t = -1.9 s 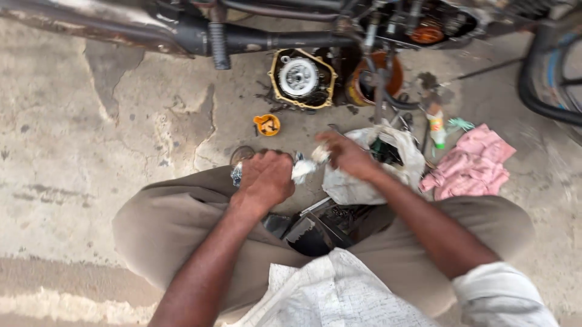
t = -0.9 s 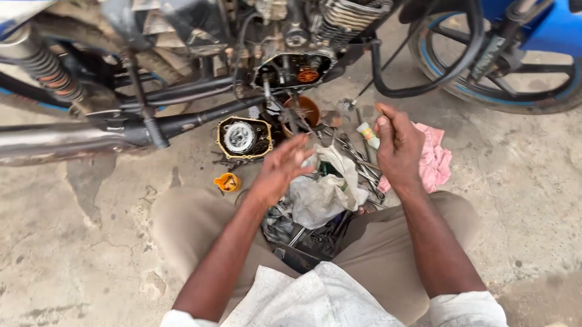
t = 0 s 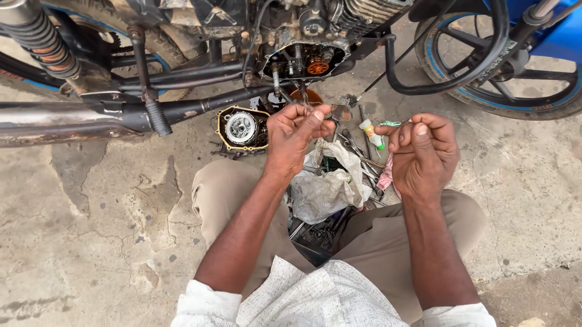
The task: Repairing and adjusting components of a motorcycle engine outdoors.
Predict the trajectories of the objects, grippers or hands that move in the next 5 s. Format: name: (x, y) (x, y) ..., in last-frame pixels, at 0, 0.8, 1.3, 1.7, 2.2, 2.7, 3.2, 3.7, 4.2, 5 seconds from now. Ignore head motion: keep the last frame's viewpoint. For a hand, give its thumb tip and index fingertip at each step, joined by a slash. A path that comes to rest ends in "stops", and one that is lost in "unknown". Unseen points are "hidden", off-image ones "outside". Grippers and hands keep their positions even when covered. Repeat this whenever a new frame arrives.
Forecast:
thin dark thread: (350, 125) (349, 132) (318, 124) (329, 131) (313, 141) (323, 123) (319, 120) (307, 142) (327, 125) (346, 152)
left hand: (318, 113)/(319, 116) (312, 121)/(322, 121) (302, 117)/(312, 115) (294, 115)/(304, 112) (286, 110)/(291, 112) (297, 120)/(302, 123) (310, 130)/(316, 132) (300, 116)/(304, 115) (307, 131)/(312, 133) (307, 153)/(314, 137)
right hand: (419, 126)/(416, 119) (434, 116)/(427, 116) (414, 153)/(419, 138) (348, 143)/(350, 126) (320, 162)/(324, 155) (347, 117)/(347, 115) (347, 122)/(340, 115) (311, 171)/(312, 159) (359, 102)/(357, 96) (378, 139)/(382, 136)

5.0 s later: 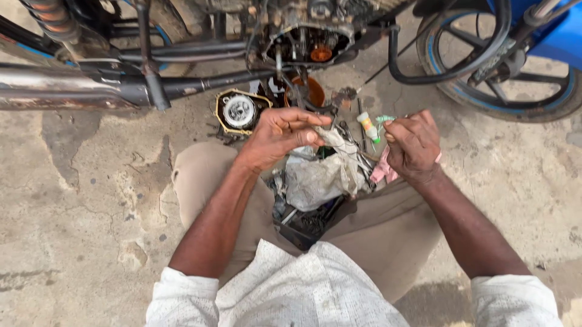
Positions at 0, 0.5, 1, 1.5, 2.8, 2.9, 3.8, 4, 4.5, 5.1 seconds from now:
thin dark thread: (350, 138) (347, 161) (334, 146) (340, 127) (332, 141) (332, 141) (337, 140) stops
left hand: (312, 136)/(320, 120) (325, 152)/(328, 141) (316, 119)/(315, 117) (316, 122)/(323, 130) (324, 136)/(325, 136) (325, 137)/(326, 136) (332, 139)/(331, 137) (333, 139)/(332, 136) (335, 144)/(336, 142) (332, 143)/(335, 145)
right hand: (383, 128)/(387, 126) (386, 181)/(368, 176) (349, 178)/(349, 164) (377, 123)/(366, 119) (338, 143)/(340, 139) (338, 144)/(341, 139) (341, 140)/(343, 137) (342, 139)/(344, 135) (342, 136)/(344, 136) (341, 130)/(329, 133)

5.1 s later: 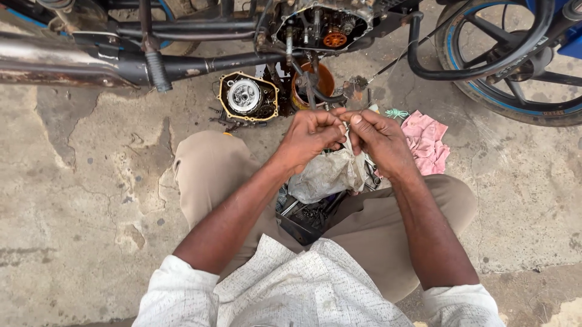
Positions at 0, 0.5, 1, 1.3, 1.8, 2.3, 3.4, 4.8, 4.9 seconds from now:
thin dark thread: (347, 125) (335, 145) (333, 143) (333, 143) (332, 149) (333, 161) (323, 165) stops
left hand: (341, 130)/(344, 132) (333, 137)/(335, 136) (328, 132)/(332, 133) (328, 139)/(332, 137) (328, 141)/(332, 137) (327, 149)/(332, 146) (325, 167)/(318, 172) (295, 107)/(301, 109) (289, 101)/(296, 99)
right hand: (352, 117)/(339, 119) (341, 149)/(337, 141) (343, 143)/(343, 136) (339, 147)/(337, 141) (337, 151)/(336, 140) (344, 158)/(342, 150) (350, 156)/(341, 152) (341, 177)/(338, 175) (343, 180)/(338, 181)

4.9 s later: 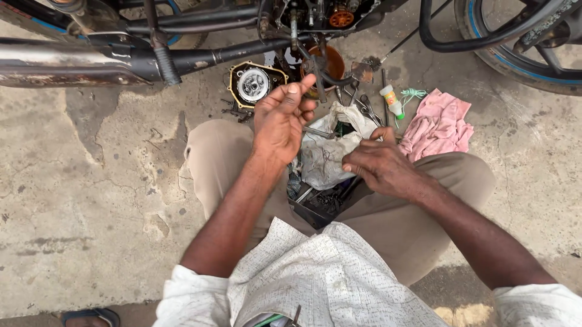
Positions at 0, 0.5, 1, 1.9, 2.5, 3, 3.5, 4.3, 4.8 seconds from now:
thin dark thread: (326, 150) (332, 145) (334, 138) (331, 140) (334, 141) (335, 138) (335, 140) (328, 142) (305, 145)
left hand: (291, 83)/(299, 82) (323, 139)/(328, 130) (326, 140)/(331, 131) (323, 139)/(325, 129) (328, 142)/(329, 134) (325, 139)/(327, 133) (325, 141)/(329, 136) (319, 138)/(322, 134) (295, 143)/(291, 119)
right hand: (350, 163)/(346, 164) (337, 158)/(339, 145) (333, 130)/(328, 122) (337, 142)/(334, 142) (340, 141)/(337, 137) (342, 140)/(342, 137) (342, 143)/(342, 140) (337, 143)/(336, 140) (315, 143)/(315, 140)

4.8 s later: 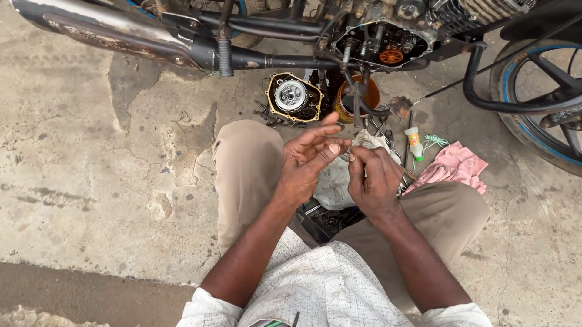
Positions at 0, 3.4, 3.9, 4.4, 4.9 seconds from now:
thin dark thread: (345, 153) hidden (434, 154) (417, 158) (403, 160)
left hand: (336, 149)/(337, 126) (389, 164)/(390, 162) (427, 143)/(432, 138) (412, 149)/(418, 141) (396, 152)/(401, 147)
right hand: (355, 153)/(358, 149) (440, 129)/(439, 108) (444, 167)/(460, 149) (424, 168)/(424, 158) (410, 171)/(410, 165)

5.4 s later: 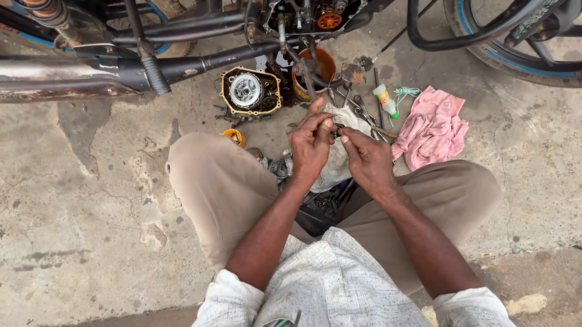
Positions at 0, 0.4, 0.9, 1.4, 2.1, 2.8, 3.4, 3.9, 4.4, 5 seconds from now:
thin dark thread: (336, 131) (332, 134) (339, 122) (336, 133) (343, 128) (344, 127) (335, 138) (333, 142) (334, 145) (335, 138)
left hand: (328, 121)/(331, 115) (325, 125)/(330, 120) (332, 130)/(338, 125) (331, 130)/(335, 124) (331, 137)/(336, 121) (340, 129)/(341, 120) (329, 134)/(331, 124) (323, 137)/(327, 135) (327, 139)/(330, 136) (333, 150)/(335, 146)
right hand: (342, 138)/(342, 129) (338, 144)/(337, 135) (346, 111)/(342, 108) (340, 141)/(342, 134) (348, 129)/(345, 128) (349, 130)/(345, 131) (342, 142)/(339, 141) (338, 144)/(335, 144) (347, 147)/(341, 139) (339, 136)/(338, 128)

